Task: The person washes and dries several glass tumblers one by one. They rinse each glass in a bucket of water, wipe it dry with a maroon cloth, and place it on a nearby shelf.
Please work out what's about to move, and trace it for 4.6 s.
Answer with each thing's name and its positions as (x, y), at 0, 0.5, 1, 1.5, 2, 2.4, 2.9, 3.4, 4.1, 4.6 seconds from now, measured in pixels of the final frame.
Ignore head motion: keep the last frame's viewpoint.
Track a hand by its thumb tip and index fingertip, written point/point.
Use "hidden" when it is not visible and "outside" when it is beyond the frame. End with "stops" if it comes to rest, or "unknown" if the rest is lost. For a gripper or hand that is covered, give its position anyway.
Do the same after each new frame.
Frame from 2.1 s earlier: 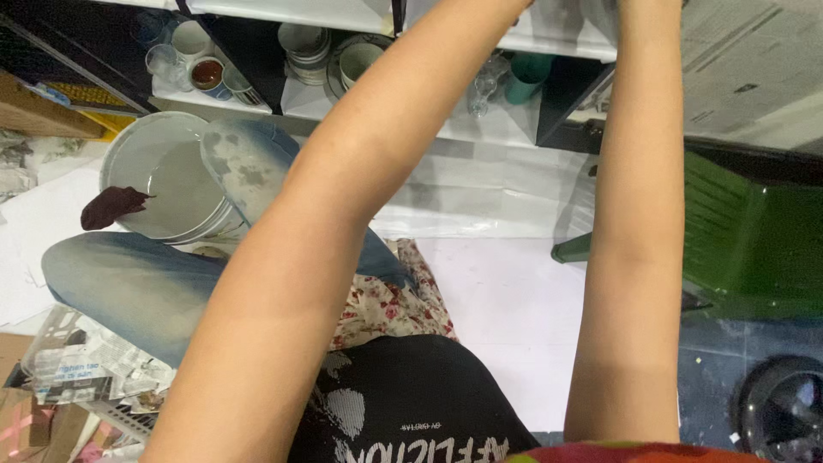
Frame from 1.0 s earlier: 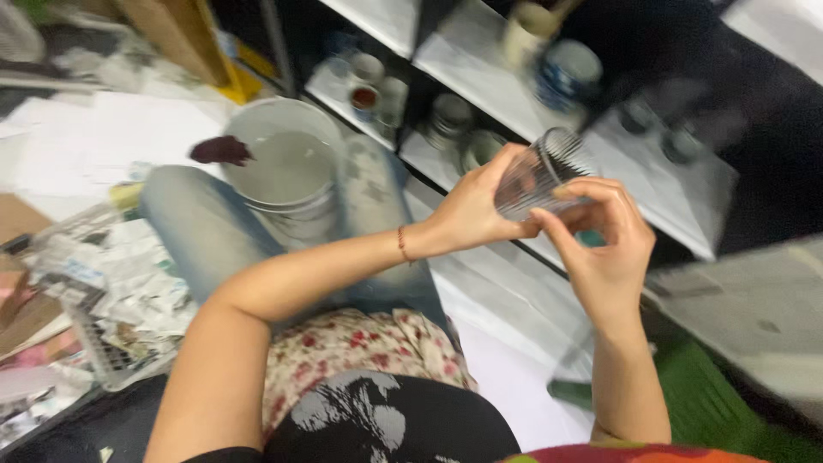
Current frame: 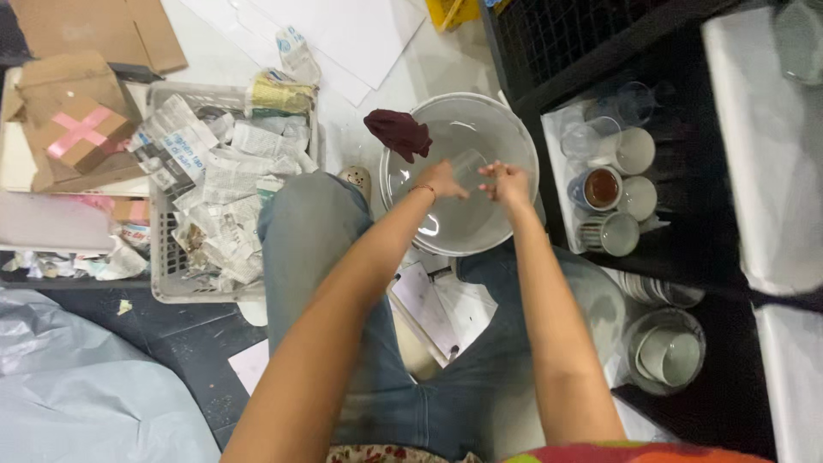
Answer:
tall ribbed clear glass tumbler: (468, 172) (462, 178) (453, 193) (453, 179) (459, 175) (460, 171) (447, 159) (447, 171) stops
left hand: (465, 201)/(447, 169) (453, 194)/(446, 163) (460, 174)/(449, 168) (446, 157)/(436, 161) (452, 158)/(450, 157) (453, 153)/(450, 156) (430, 112)/(436, 111) (443, 129)/(442, 126) (450, 128)/(453, 127) (454, 135)/(453, 137)
right hand: (498, 162)/(489, 169) (472, 163)/(468, 169) (452, 187)/(445, 186) (465, 178)/(462, 178) (468, 176)/(468, 184) (470, 179)/(471, 172) (464, 166)/(471, 166) (437, 184)/(437, 178) (436, 163)/(431, 171) (435, 169)/(439, 165)

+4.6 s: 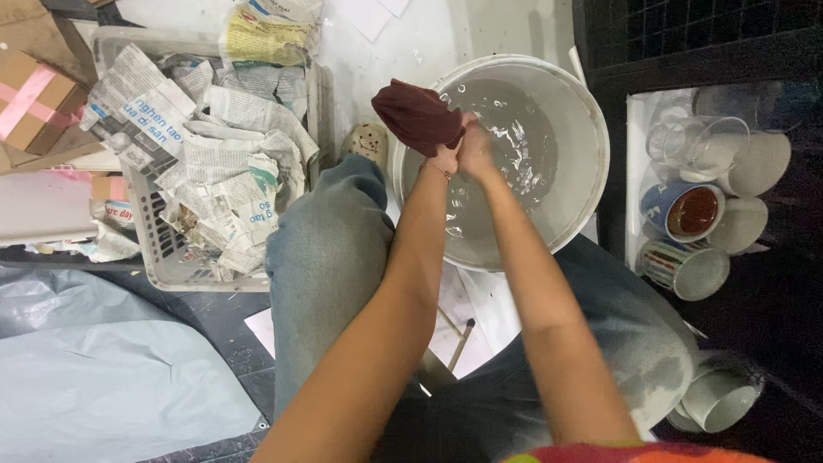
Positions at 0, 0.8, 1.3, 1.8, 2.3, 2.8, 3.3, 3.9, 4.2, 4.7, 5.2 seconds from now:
tall ribbed clear glass tumbler: (468, 136) (470, 140) (470, 129) (465, 156) (476, 176) (521, 166) (509, 228) (505, 158) (498, 151) (483, 157) (505, 138)
left hand: (477, 103)/(476, 101) (474, 105)/(476, 96) (471, 121)/(477, 111) (467, 108)/(465, 127) (496, 161)/(465, 134) (535, 207)/(513, 154) (534, 254)/(539, 227) (530, 178)/(511, 126) (523, 154)/(499, 120) (489, 159)/(472, 152) (517, 170)/(474, 135)
right hand: (449, 135)/(455, 126) (460, 162)/(467, 139) (454, 140)/(468, 123) (463, 159)/(457, 153) (508, 182)/(485, 181) (533, 171)/(509, 157) (475, 303)/(462, 220) (468, 220)/(480, 171) (473, 196)/(488, 164) (471, 182)/(486, 176) (490, 170)/(521, 143)

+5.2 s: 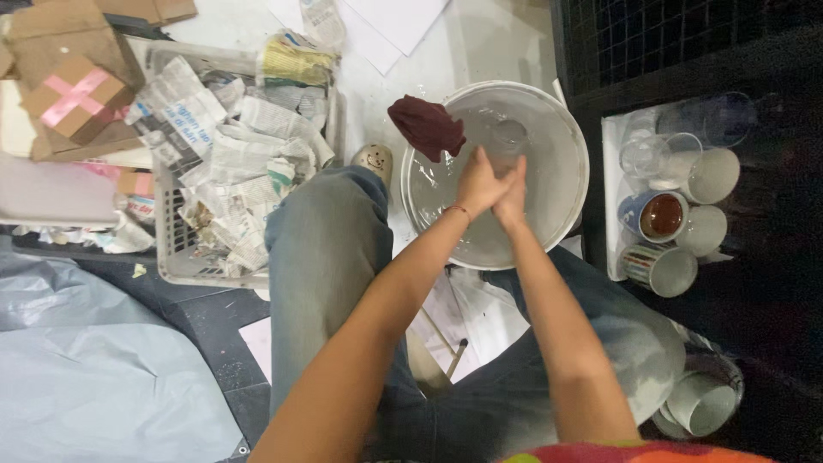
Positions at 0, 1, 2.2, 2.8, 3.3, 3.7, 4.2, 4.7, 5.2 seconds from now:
tall ribbed clear glass tumbler: (505, 148) (549, 177) (598, 195) (588, 210) (530, 197) (532, 198) (515, 228) (516, 237) (555, 207)
maroon cloth: (426, 126) (461, 141) (485, 179) (466, 197) (500, 193) (489, 201) (484, 212) (487, 219) (514, 212)
left hand: (516, 173)/(479, 144) (455, 132)/(447, 128) (473, 146)/(493, 139) (498, 223)/(514, 197) (509, 206)/(526, 200) (492, 195)/(512, 192) (490, 209)/(515, 209) (494, 222)/(516, 207) (508, 250)/(497, 225)
right hand: (492, 176)/(520, 154) (503, 195)/(547, 167) (541, 222)/(588, 181) (567, 240)/(563, 202) (537, 205)/(547, 180) (577, 185)/(556, 193) (555, 178)/(527, 176) (560, 204)/(530, 184) (569, 173)/(562, 172)

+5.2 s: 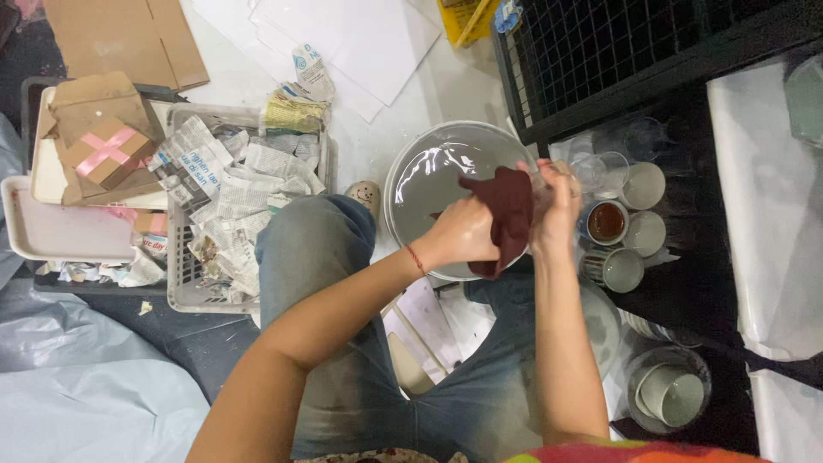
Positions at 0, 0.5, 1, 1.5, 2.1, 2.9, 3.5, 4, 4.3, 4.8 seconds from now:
tall ribbed clear glass tumbler: (538, 203) (545, 227) (528, 181) (545, 169) (508, 175) (475, 145) (484, 195) (496, 202) (484, 184) (462, 152)
maroon cloth: (504, 216) (499, 253) (491, 213) (501, 208) (494, 241) (524, 210) (538, 201) (504, 197) (494, 185) (562, 177)
left hand: (498, 246)/(487, 225) (496, 239)/(513, 245) (503, 232)/(510, 202) (509, 239)/(502, 226) (505, 200)/(521, 193) (473, 146)/(503, 167) (493, 203)/(492, 174) (487, 212)/(484, 183) (485, 210)/(476, 171) (459, 130)/(479, 135)
right hand: (546, 171)/(541, 172) (593, 190)/(562, 159) (510, 208)/(522, 170) (509, 212)/(528, 173) (535, 223)/(508, 207) (608, 185)/(595, 185) (615, 174)/(589, 183) (519, 153)/(532, 146) (487, 175)/(521, 152) (615, 199)/(600, 160)

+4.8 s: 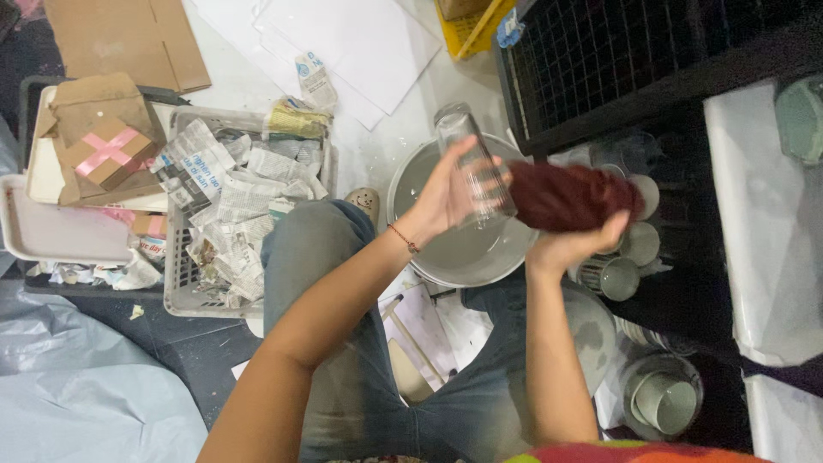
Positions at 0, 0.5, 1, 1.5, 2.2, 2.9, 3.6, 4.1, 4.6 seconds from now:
tall ribbed clear glass tumbler: (473, 167) (462, 162) (456, 161) (478, 173) (469, 180) (461, 161) (458, 163) (442, 159) (513, 205)
maroon cloth: (570, 197) (491, 203) (475, 206) (475, 160) (463, 169) (489, 225) (469, 185) (532, 235) (538, 224)
left hand: (473, 145)/(490, 151) (451, 139)/(470, 142) (449, 141)/(478, 151) (491, 170)/(496, 168) (480, 170)/(479, 168) (463, 144)/(475, 149) (467, 147)/(466, 152) (434, 131)/(450, 136) (507, 180)/(516, 184)
right hand: (621, 221)/(607, 182) (457, 236)/(483, 202) (474, 213)/(485, 204) (475, 200)/(469, 160) (469, 211)/(476, 173) (500, 229)/(489, 205) (466, 233)/(461, 184) (545, 237)/(530, 188) (530, 229)/(550, 205)

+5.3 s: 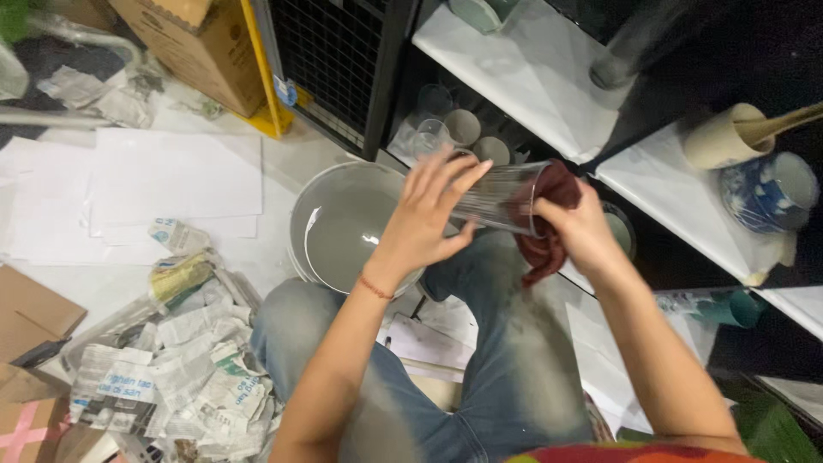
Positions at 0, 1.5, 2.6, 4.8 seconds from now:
tall ribbed clear glass tumbler: (502, 197) (609, 18) outside hidden
maroon cloth: (547, 221) (608, 75) (592, 300) (764, 328)
left hand: (474, 220)/(475, 156) (596, 30)/outside (569, 260)/(561, 259) outside
right hand: (535, 201)/(532, 191) (621, 56)/(644, 37) (647, 278)/(627, 274) unknown

